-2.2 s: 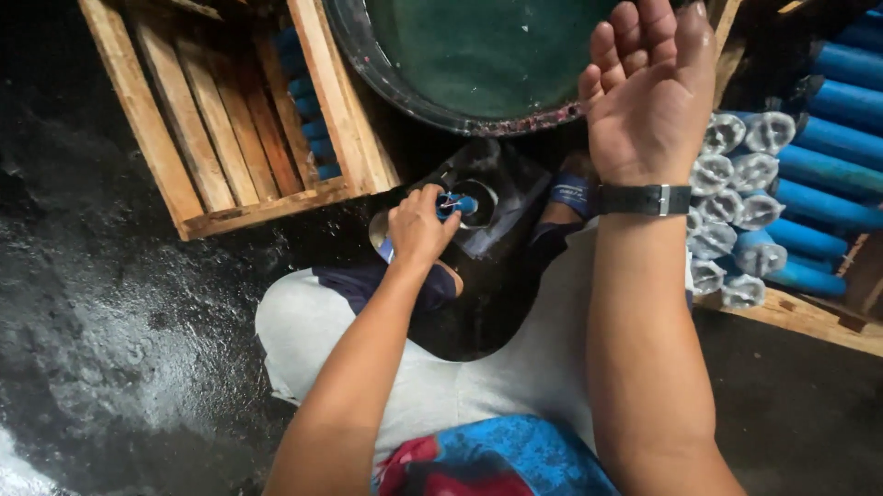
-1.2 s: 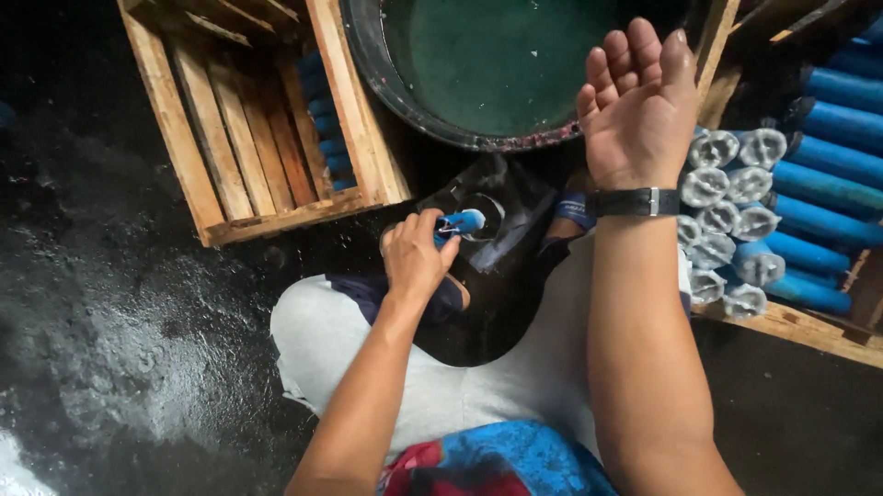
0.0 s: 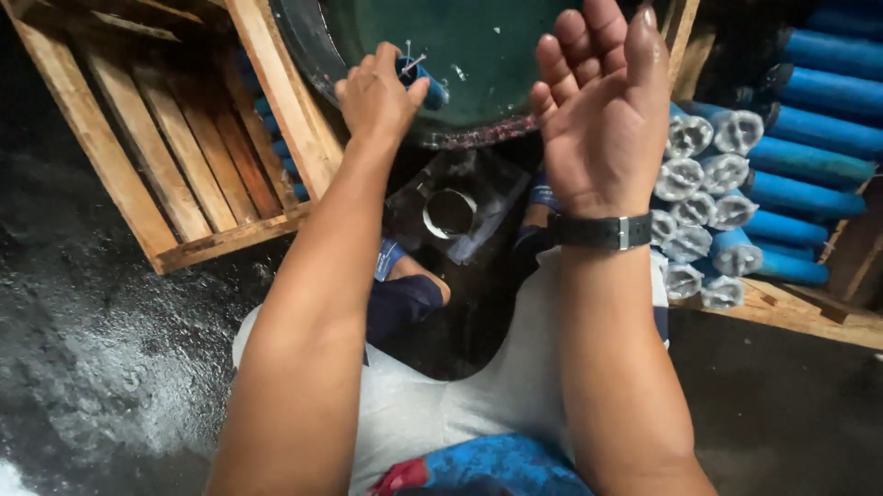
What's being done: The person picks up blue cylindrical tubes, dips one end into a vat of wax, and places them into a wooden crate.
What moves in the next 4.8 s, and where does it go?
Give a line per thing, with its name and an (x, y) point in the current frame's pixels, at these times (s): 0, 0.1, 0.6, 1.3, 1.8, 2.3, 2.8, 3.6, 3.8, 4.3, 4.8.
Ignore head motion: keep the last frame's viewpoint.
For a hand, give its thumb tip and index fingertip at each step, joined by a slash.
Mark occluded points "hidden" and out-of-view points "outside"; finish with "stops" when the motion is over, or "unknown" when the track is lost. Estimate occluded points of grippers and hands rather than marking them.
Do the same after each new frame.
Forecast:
blue cylindrical tube: (422, 83) (423, 84) (406, 64) (435, 96) (349, 88) (91, 12) (227, 9) (236, 17) stops
left hand: (426, 81)/(396, 60) (427, 84)/(396, 63) (403, 73)/(366, 45) (428, 238)/(381, 172) (360, 130)/(344, 96) (113, 48)/(63, 15) outside (176, 39)/(159, 13) (215, 156)/(192, 102) (322, 200)/(312, 179) (326, 209)/(318, 187)
right hand: (650, 26)/(594, 5) (645, 28)/(586, 4) (615, 33)/(564, 23) (442, 78)/(453, 74) (392, 149)/(383, 75) (375, 97)/(382, 66) (597, 25)/(575, 60) (346, 123)/(344, 88) (308, 119)/(305, 72) outside (838, 25)/outside

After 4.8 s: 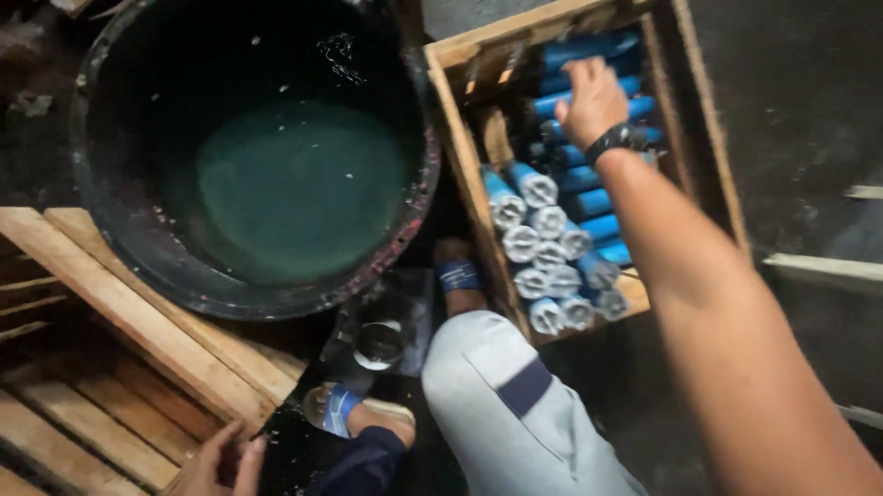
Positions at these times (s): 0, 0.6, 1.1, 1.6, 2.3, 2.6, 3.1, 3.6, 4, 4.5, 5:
blue cylindrical tube: (586, 51) (586, 58) (589, 61) (367, 229) (284, 389) (318, 413) (309, 405) (315, 393) (256, 374) (261, 440) (313, 427)
left hand: (256, 440)/(240, 422) (391, 427)/(381, 425) (266, 442)/(250, 417) (259, 483)/(203, 452) outside outside outside outside outside outside (308, 467)/(270, 460)
right hand: (562, 105)/(565, 71) (563, 65)/(562, 46) (554, 86)/(548, 56) (385, 243)/(374, 163) (314, 355)/(272, 292) (335, 372)/(280, 301) (321, 367)/(271, 314) (324, 345)/(280, 301) (320, 312)/(287, 309) (313, 298)/(309, 271) (317, 306)/(305, 284)

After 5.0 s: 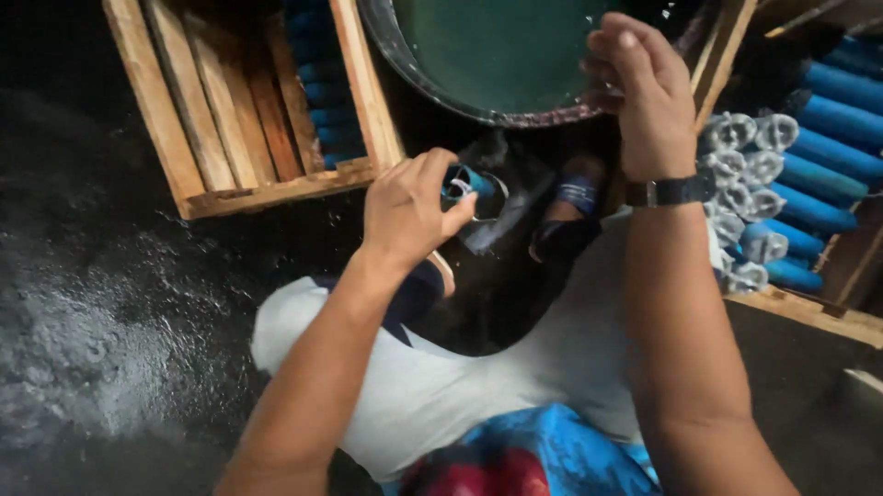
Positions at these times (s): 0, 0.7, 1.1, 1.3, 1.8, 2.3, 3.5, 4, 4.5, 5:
blue cylindrical tube: (468, 183) (488, 193) (495, 198) (495, 205) (489, 202) (491, 198) (498, 52) (506, 45) (500, 130) (486, 187)
left hand: (470, 197)/(452, 167) (489, 204)/(479, 184) (491, 216)/(480, 189) (491, 224)/(478, 196) (484, 221)/(472, 194) (484, 217)/(470, 190) (502, 53)/(480, 28) (498, 58)/(480, 25) (495, 140)/(472, 113) (488, 202)/(474, 179)
right hand: (625, 39)/(606, 24) (620, 44)/(594, 34) (623, 36)/(592, 28) (630, 35)/(599, 27) (649, 29)/(615, 25) (661, 19)/(626, 15) outside outside outside outside

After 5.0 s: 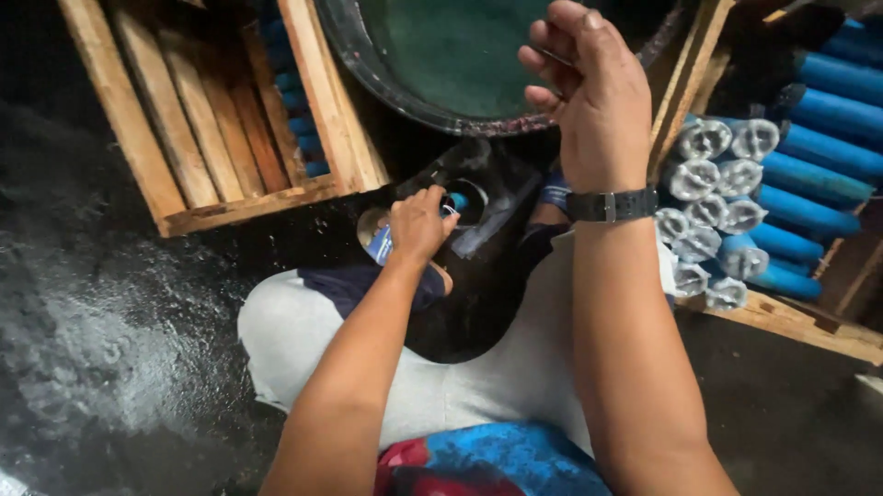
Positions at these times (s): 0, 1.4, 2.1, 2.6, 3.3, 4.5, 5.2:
blue cylindrical tube: (453, 203) (428, 178) (458, 64) (451, 53) (443, 189) (443, 210) (424, 123)
left hand: (456, 218)/(440, 195) (425, 188)/(402, 160) (463, 63)/(439, 42) (449, 57)/(425, 24) (439, 202)/(421, 175) (441, 225)/(424, 201) (420, 129)/(388, 105)
right hand: (596, 26)/(555, 14) (588, 26)/(554, 15) (581, 5)/outside (589, 9)/outside (610, 12)/(569, 3) (610, 15)/(567, 2) (604, 9)/outside

